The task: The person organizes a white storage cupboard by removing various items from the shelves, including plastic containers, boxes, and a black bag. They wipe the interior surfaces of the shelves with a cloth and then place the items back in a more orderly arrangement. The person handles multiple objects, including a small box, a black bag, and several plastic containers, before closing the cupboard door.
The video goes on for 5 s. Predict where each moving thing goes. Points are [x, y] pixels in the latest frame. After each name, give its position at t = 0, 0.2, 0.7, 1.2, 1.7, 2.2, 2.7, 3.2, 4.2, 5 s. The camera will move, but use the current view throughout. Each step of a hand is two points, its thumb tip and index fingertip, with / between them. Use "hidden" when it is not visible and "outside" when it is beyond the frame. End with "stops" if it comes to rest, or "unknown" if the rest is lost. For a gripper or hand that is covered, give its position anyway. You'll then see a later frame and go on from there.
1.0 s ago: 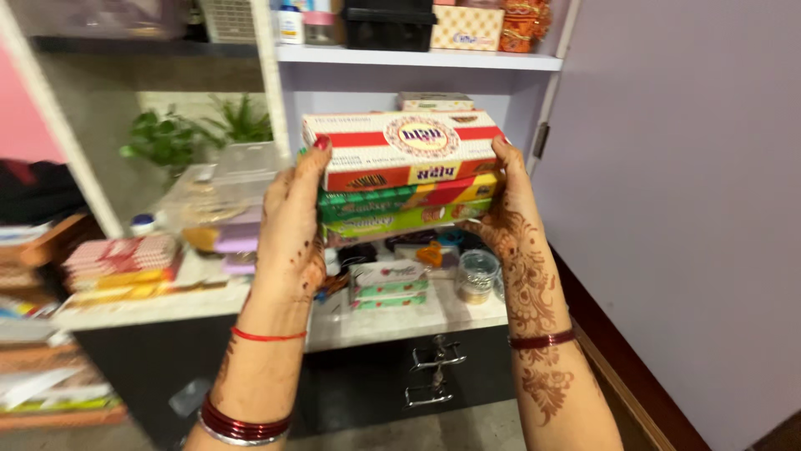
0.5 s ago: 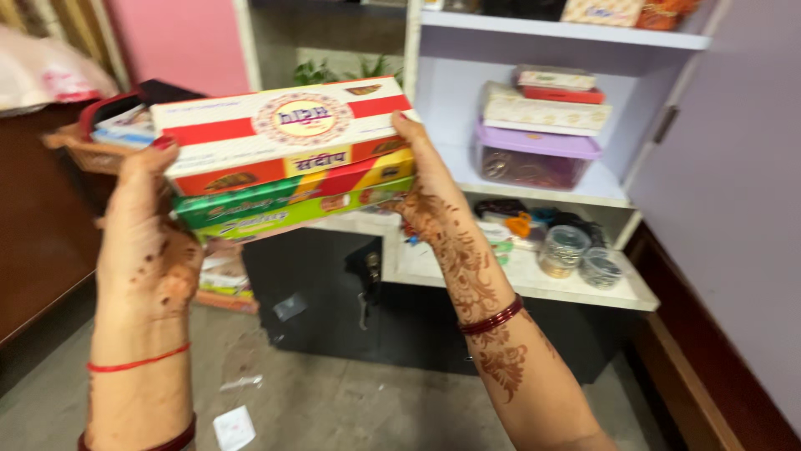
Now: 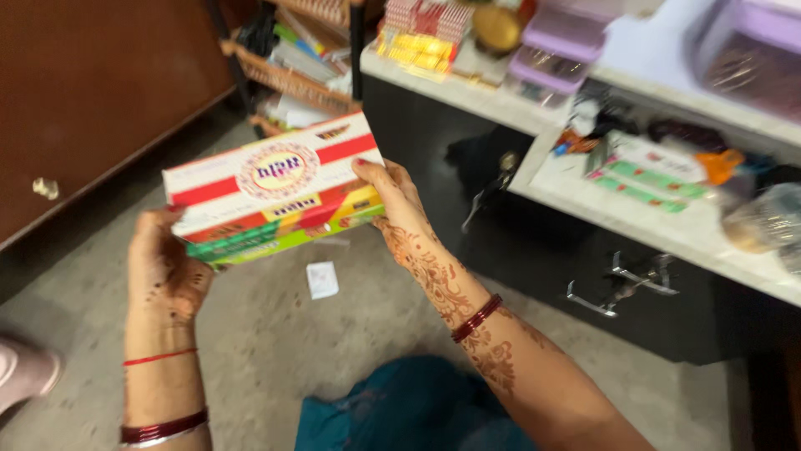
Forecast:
stack of red-white and green cardboard boxes: [278, 190] [298, 243] [355, 273] [355, 269] [378, 261] stops
purple-lidded plastic container with stacked boxes: [755, 56] [755, 56] [755, 56] [755, 56] [755, 56] [755, 56] [755, 56] outside outside [704, 65]
left hand: [173, 206]/[201, 190] [229, 261]/[241, 256] [317, 291]/[320, 286] [323, 293]/[317, 289] [333, 248]/[285, 241] [401, 153]/[345, 114] [691, 61]/outside [759, 36]/[704, 15] [710, 41]/[708, 33] [573, 44]/[577, 24]
right hand: [362, 166]/[366, 163] [362, 228]/[371, 221] [402, 270]/[400, 267] [386, 278]/[388, 279] [373, 249]/[389, 238] [406, 153]/[433, 116] [712, 67]/outside outside outside outside

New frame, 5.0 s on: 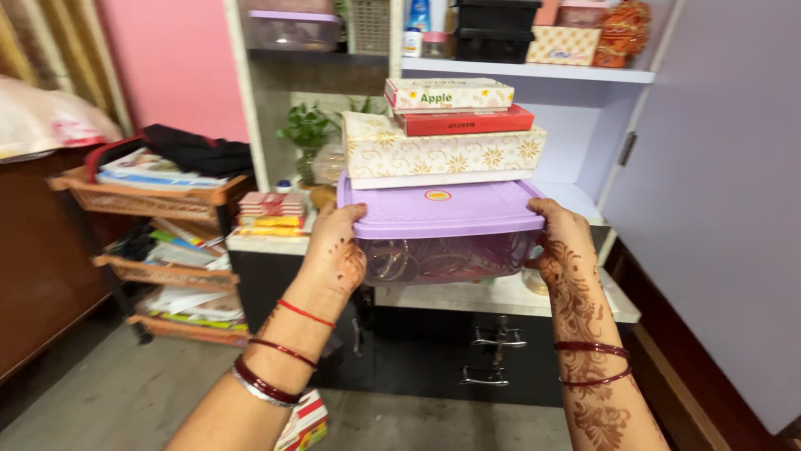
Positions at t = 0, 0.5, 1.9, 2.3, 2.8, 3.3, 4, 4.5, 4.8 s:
purple-lidded plastic container with stacked boxes: [441, 200] [238, 283] outside outside outside outside hidden hidden hidden
left hand: [365, 206]/[364, 193] [148, 326]/[144, 304] outside outside [160, 389]/[84, 392] [347, 288]/[318, 260] [426, 265]/[404, 242] [423, 263]/[400, 242] [431, 254]/[401, 229]
right hand: [535, 200]/[529, 204] [344, 269]/[343, 265] outside outside [182, 387]/[188, 346] [354, 284]/[363, 264] [406, 250]/[420, 239] [417, 247]/[426, 239] [424, 240]/[428, 236]

